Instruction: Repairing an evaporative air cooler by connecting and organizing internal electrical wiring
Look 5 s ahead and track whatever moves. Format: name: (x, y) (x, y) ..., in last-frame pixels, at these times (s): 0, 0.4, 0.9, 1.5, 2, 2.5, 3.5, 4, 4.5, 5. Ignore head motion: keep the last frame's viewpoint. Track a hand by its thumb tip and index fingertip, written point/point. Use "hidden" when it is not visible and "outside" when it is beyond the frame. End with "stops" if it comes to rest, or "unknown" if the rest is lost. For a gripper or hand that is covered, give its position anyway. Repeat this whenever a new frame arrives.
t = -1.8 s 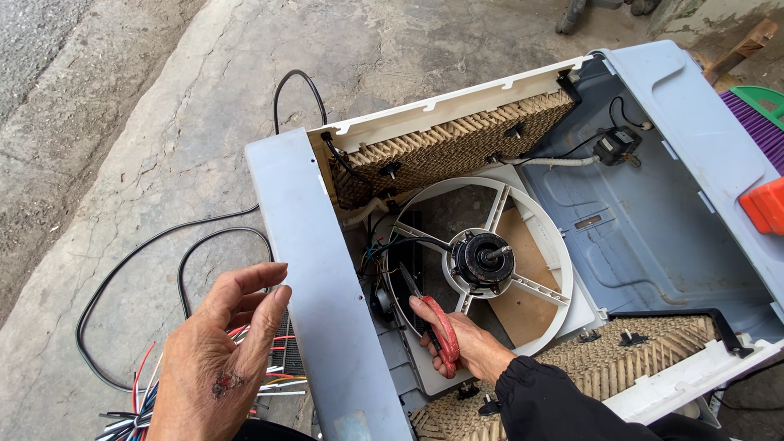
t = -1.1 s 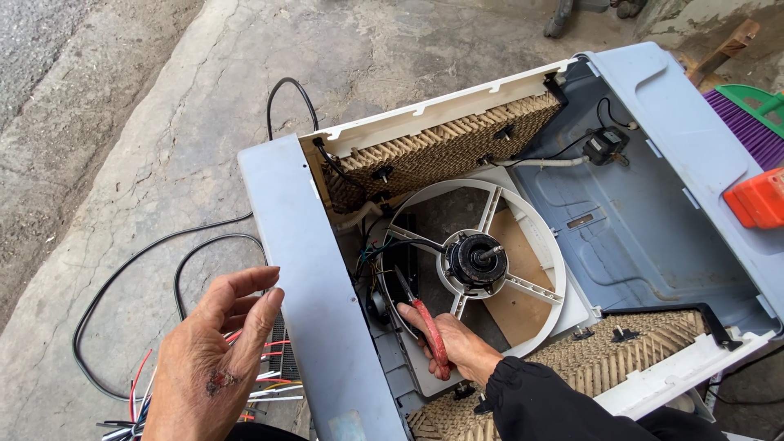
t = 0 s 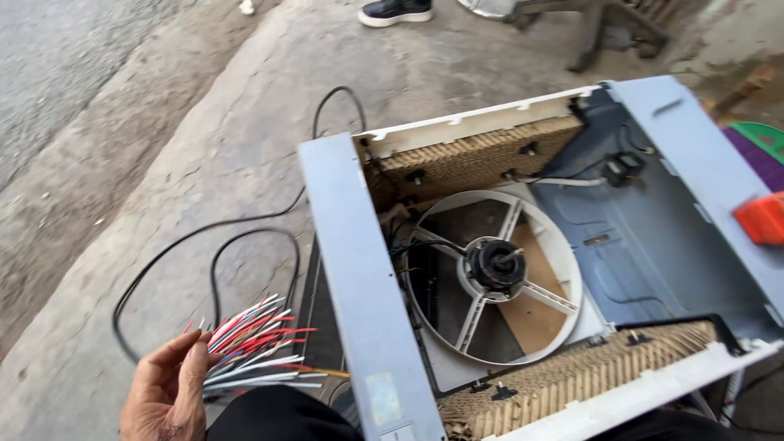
left hand: (197, 344)/(196, 336) (283, 303)/(287, 292) (375, 261)/(369, 278) (394, 172)/(394, 166) (383, 183)/(385, 176) (389, 188)/(391, 184) (406, 198)/(407, 188) (434, 285)/(426, 277) (391, 280)/(389, 287) (404, 274)/(398, 277)
right hand: outside outside outside/(779, 395) (428, 245)/(421, 245) (424, 243)/(417, 240) (421, 273)/(416, 276) (426, 236)/(425, 244) (437, 245)/(432, 247) (445, 239)/(441, 241) (446, 238)/(443, 243)

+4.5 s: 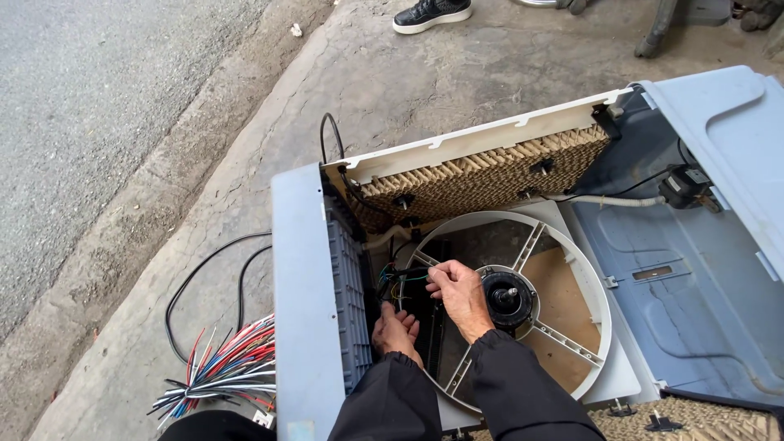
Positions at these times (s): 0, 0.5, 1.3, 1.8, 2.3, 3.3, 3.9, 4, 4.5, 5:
bundle of coloured motor wires: (397, 277) (399, 274) (394, 277) (394, 277) (399, 277) (411, 269) (402, 263) (403, 263) (395, 258) (398, 264)
left hand: (389, 305)/(392, 310) (403, 299)/(400, 301) (405, 308)/(398, 309) (405, 312)/(400, 310) (388, 293)/(392, 290) (399, 270)/(392, 268) (402, 268)/(401, 268) (405, 267)/(404, 268) (405, 270)/(406, 265) (421, 269)/(409, 268)
right hand: (431, 272)/(429, 273) (433, 269)/(431, 274) (433, 272)/(432, 278) (432, 269)/(431, 274) (441, 285)/(439, 292) (435, 271)/(432, 277) (414, 264)/(413, 264) (415, 265)/(414, 265) (409, 261)/(409, 259) (407, 257)/(408, 258)

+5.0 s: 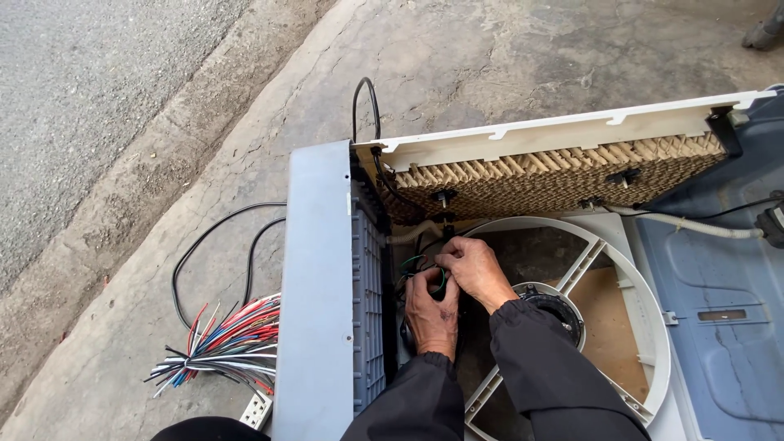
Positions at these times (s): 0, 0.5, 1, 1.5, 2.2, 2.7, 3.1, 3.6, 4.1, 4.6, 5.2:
left hand: (452, 276)/(438, 272) (435, 273)/(433, 275) stops
right hand: (438, 259)/(438, 260) (439, 257)/(439, 243) (441, 256)/(441, 244) (440, 256)/(440, 249) (447, 252)/(444, 246) (445, 270)/(440, 261) (443, 267)/(442, 269) (458, 263)/(453, 257) (446, 271)/(445, 269) (445, 268)/(444, 275) (448, 267)/(450, 272)

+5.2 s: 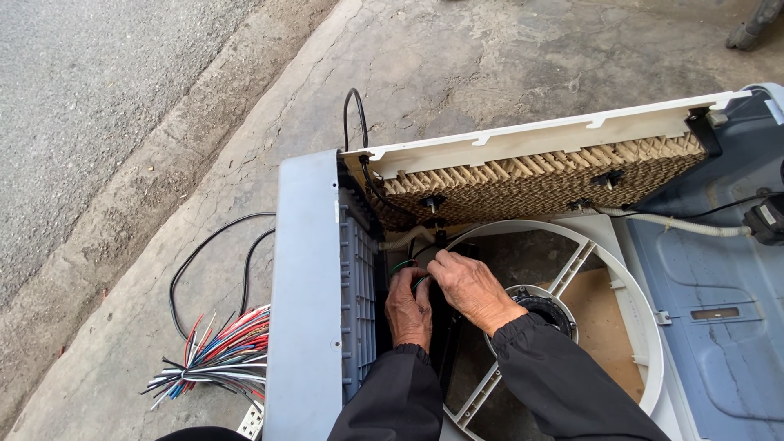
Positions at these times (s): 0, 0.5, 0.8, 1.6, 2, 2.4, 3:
right hand: (438, 273)/(440, 278) (439, 268)/(441, 284) (438, 274)/(433, 265) (436, 266)/(437, 282) (438, 277)/(434, 275) (435, 271)/(436, 278) (497, 225)/(525, 252)

